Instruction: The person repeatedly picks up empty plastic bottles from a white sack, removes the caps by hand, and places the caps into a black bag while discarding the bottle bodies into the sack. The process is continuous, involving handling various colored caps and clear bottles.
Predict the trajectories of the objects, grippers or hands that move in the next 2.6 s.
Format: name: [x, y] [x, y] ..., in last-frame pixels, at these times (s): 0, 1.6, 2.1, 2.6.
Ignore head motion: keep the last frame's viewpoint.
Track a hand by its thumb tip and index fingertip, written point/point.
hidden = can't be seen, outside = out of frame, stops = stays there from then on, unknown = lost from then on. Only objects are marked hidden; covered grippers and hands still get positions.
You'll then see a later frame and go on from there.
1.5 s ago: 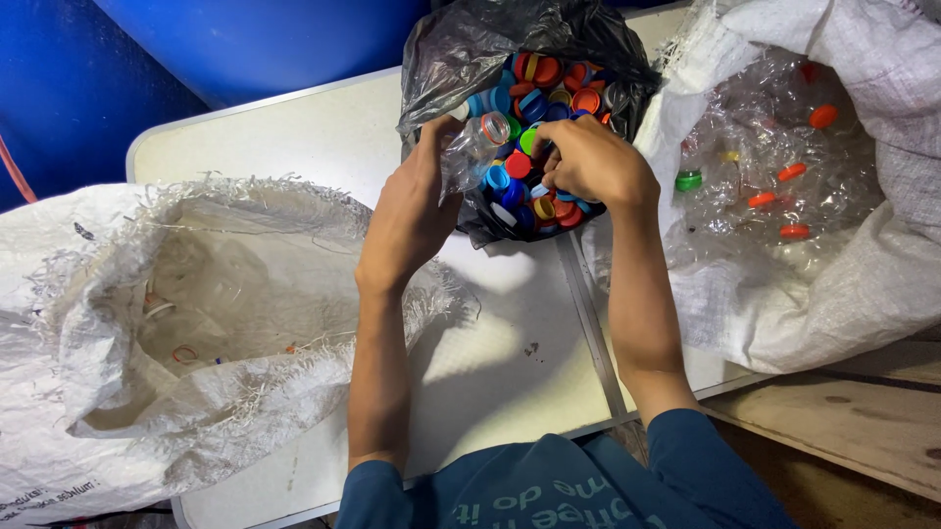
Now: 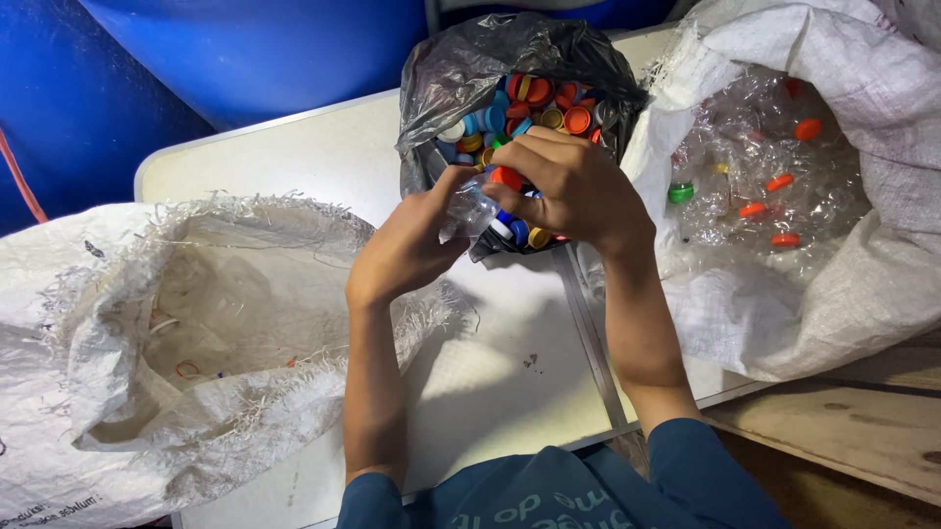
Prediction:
small clear bottle with red neck ring: [469, 210] [491, 250] [493, 263] [490, 266]
red-orange bottle cap: [506, 179] [530, 241] [537, 265] [531, 269]
left hand: [471, 239]/[475, 173] [467, 274]/[507, 219] [470, 285]/[517, 237] [467, 284]/[514, 240]

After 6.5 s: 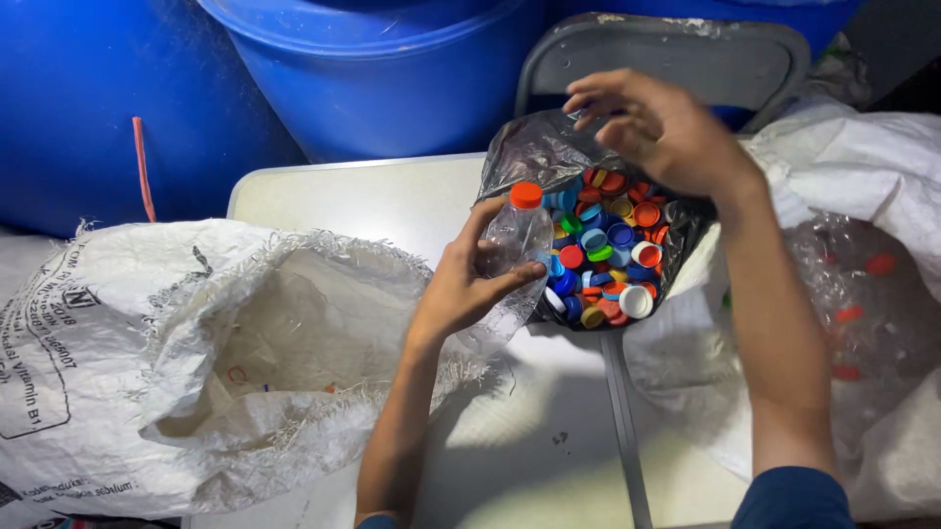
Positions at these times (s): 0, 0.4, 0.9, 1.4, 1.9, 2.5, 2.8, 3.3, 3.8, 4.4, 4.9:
small clear bottle with red neck ring: [513, 257] [557, 332] [849, 394] [890, 288] hidden hidden hidden hidden hidden hidden hidden
red-orange bottle cap: [525, 195] [590, 295] [936, 407] [901, 318] hidden hidden hidden hidden hidden hidden hidden
tall clear bottle with white neck: hidden hidden hidden hidden hidden hidden hidden hidden hidden [268, 324] [343, 339]
left hand: [544, 278]/[513, 209] [573, 377]/[561, 279] [758, 419]/[770, 333] [780, 401]/[823, 342] [780, 372]/[809, 329] [659, 412]/[677, 397] [668, 444]/[679, 428] [549, 417]/[551, 389] [251, 345]/[241, 315] [293, 364]/[248, 310] [333, 386]/[276, 315]
right hand: [593, 150]/[581, 98] [577, 345]/[585, 282] [854, 420]/[875, 371] [872, 308]/[915, 290] [898, 310]/[922, 292] [713, 374]/[691, 351] [738, 355]/[725, 318] [647, 332]/[629, 309] [352, 374]/[324, 349] [382, 369]/[357, 309] [444, 356]/[436, 286]

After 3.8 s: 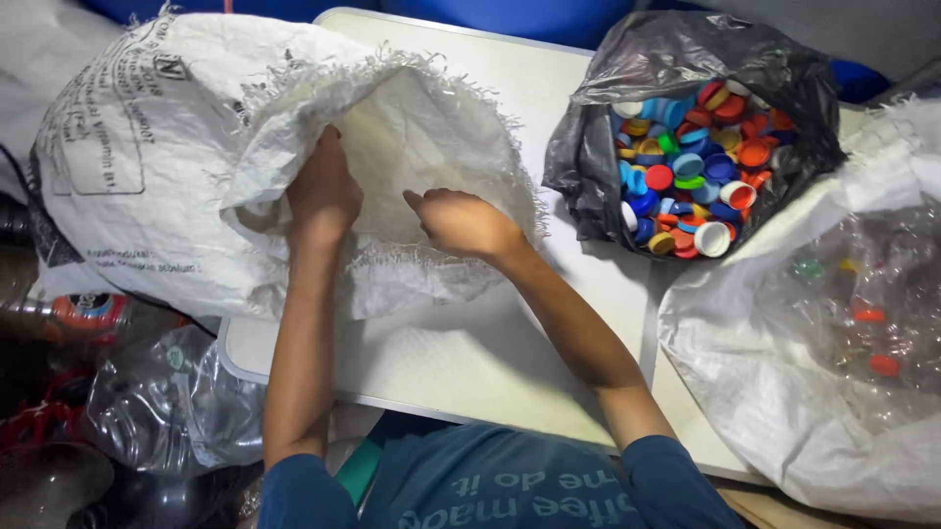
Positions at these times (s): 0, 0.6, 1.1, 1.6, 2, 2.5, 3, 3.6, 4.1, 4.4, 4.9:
tall clear bottle with white neck: hidden [383, 144] [479, 171] [526, 220] [593, 239] [693, 215] [676, 205] [668, 214] [670, 221] [666, 220] [682, 231]
white bottle cap: hidden hidden [755, 205] [755, 205] [755, 205] [760, 208] [760, 185] [712, 184] [706, 197] [704, 198] [703, 206]
left hand: [341, 173]/[339, 138] [397, 195]/[367, 123] [465, 213]/[416, 124] [483, 246]/[447, 147] [604, 282]/[602, 194] [708, 255]/[719, 172] [691, 237]/[717, 167] [674, 244]/[714, 184] [671, 252]/[706, 185] [664, 254]/[708, 190] [688, 263]/[722, 202]
right hand: [436, 232]/[412, 199] [474, 232]/[465, 163] [567, 225]/[587, 146] [609, 246]/[601, 191] [617, 233]/[617, 196] [761, 206]/[794, 185] [786, 178]/[796, 168] [757, 198]/[766, 163] [825, 175]/[771, 149] [726, 210]/[733, 177] [759, 178]/[756, 208]

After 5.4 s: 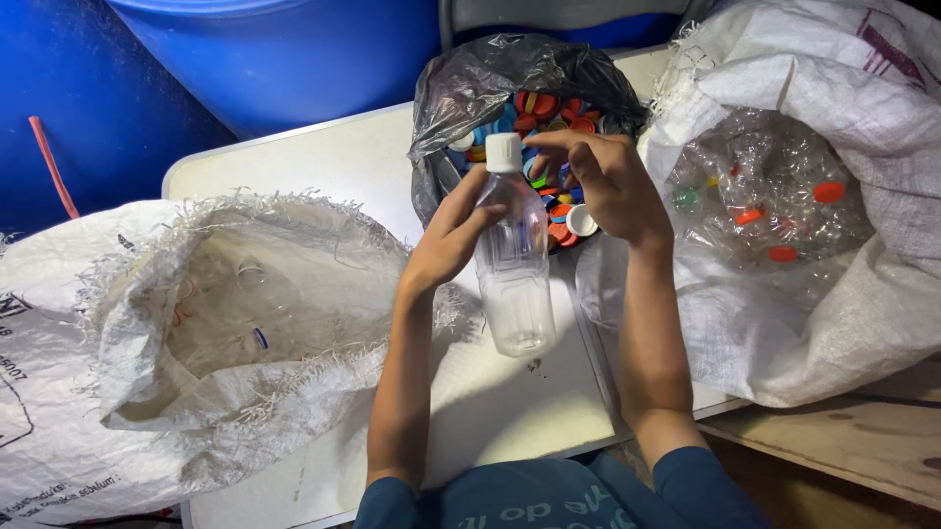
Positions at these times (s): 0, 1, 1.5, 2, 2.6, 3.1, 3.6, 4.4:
tall clear bottle with white neck: [513, 257] [515, 230] [530, 183] [534, 200] [517, 170] [572, 169] [769, 246] [813, 173]
white bottle cap: [503, 151] [430, 181] [453, 189] [455, 160] [489, 57] [552, 49] [771, 170] hidden
left hand: [499, 216]/[507, 170] [448, 196]/[419, 143] [463, 211]/[453, 168] [469, 194]/[451, 140] [483, 186]/[484, 147] [561, 203]/[530, 134] [706, 205]/[725, 164] [725, 173]/[762, 146]
right hand: [578, 153]/[530, 148] [508, 235]/[508, 182] [535, 208]/[546, 160] [534, 193]/[542, 144] [531, 167]/[541, 120] [599, 184]/[617, 108] [793, 234]/[793, 221] [821, 135]/[875, 126]

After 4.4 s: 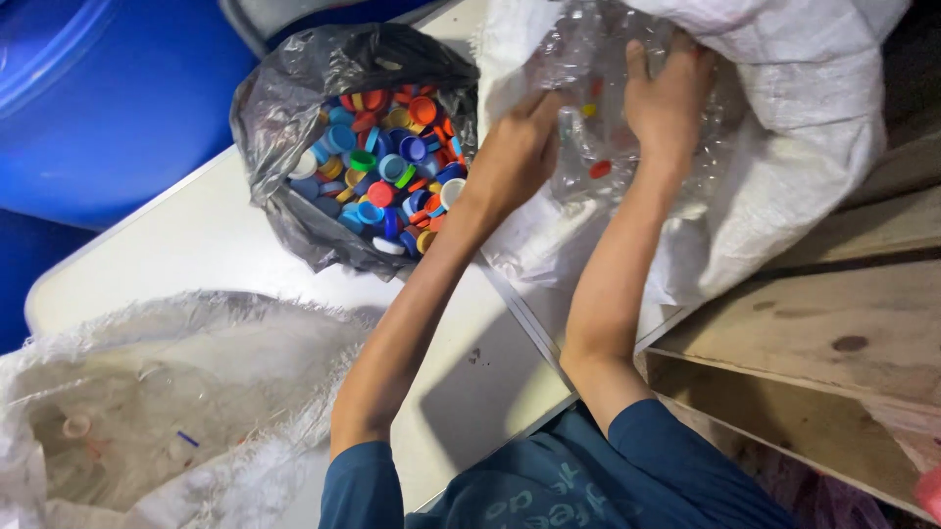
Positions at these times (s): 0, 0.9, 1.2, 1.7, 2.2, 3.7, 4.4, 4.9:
crumpled clear bottle with blue neck ring: [171, 454] [188, 470] [179, 472] [219, 416] [308, 312] [350, 251] [381, 320] [376, 257]
dark blue bottle cap: hidden hidden hidden hidden hidden [322, 260] [296, 347] [286, 258]
left hand: [545, 133]/[564, 94] [149, 523]/[125, 504] outside/[117, 517] [201, 483]/[110, 458] [275, 364]/[240, 329] [299, 274]/[301, 251] [306, 307]/[346, 292] [278, 262]/[311, 247]
right hand: [630, 48]/[677, 19] [192, 486]/[140, 468] [170, 514]/[120, 498] [175, 477]/[133, 455] [336, 208]/[318, 193] [331, 282]/[315, 243] [321, 391]/[265, 327] [277, 294]/[288, 248]

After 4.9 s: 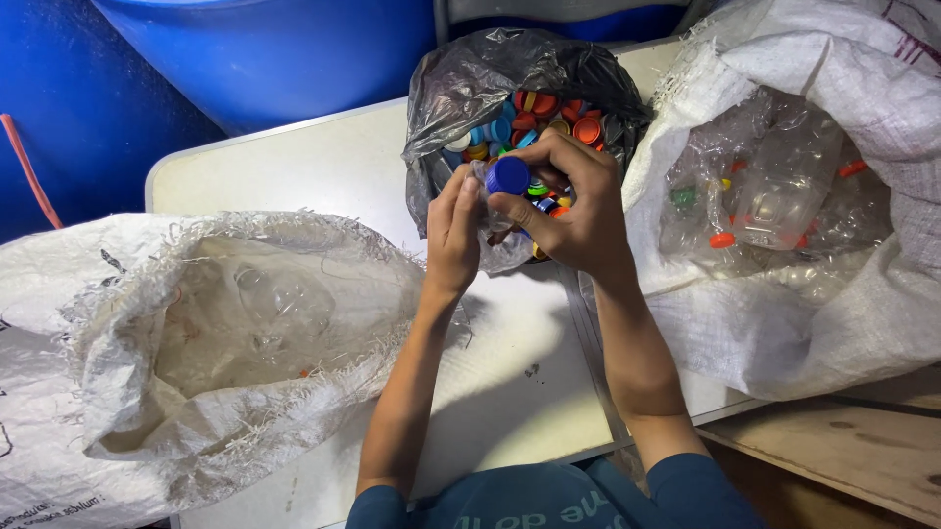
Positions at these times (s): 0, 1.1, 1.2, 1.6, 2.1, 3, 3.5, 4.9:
crumpled clear bottle with blue neck ring: [497, 228] [514, 206] [513, 205] [546, 191] [704, 188] [741, 134] stops
dark blue bottle cap: [509, 176] [544, 177] [547, 177] [647, 157] [830, 155] hidden hidden hidden
clear bottle with clear neck: [285, 304] [285, 304] [285, 304] [285, 304] [285, 304] [285, 304] [262, 308] [344, 273]
left hand: [471, 183]/[495, 184] [533, 228]/[499, 180] [533, 234]/[501, 176] [565, 262]/[529, 170] [739, 244]/[725, 172] [697, 243]/[731, 210] [305, 330]/[295, 322] [358, 317]/[327, 276]
right hand: [488, 202]/[511, 169] [530, 166]/[550, 181] [529, 165]/[548, 175] [619, 134]/[635, 164] [817, 175]/[836, 156] [707, 237]/[741, 168] [391, 381]/[368, 341] [356, 322]/[347, 270]

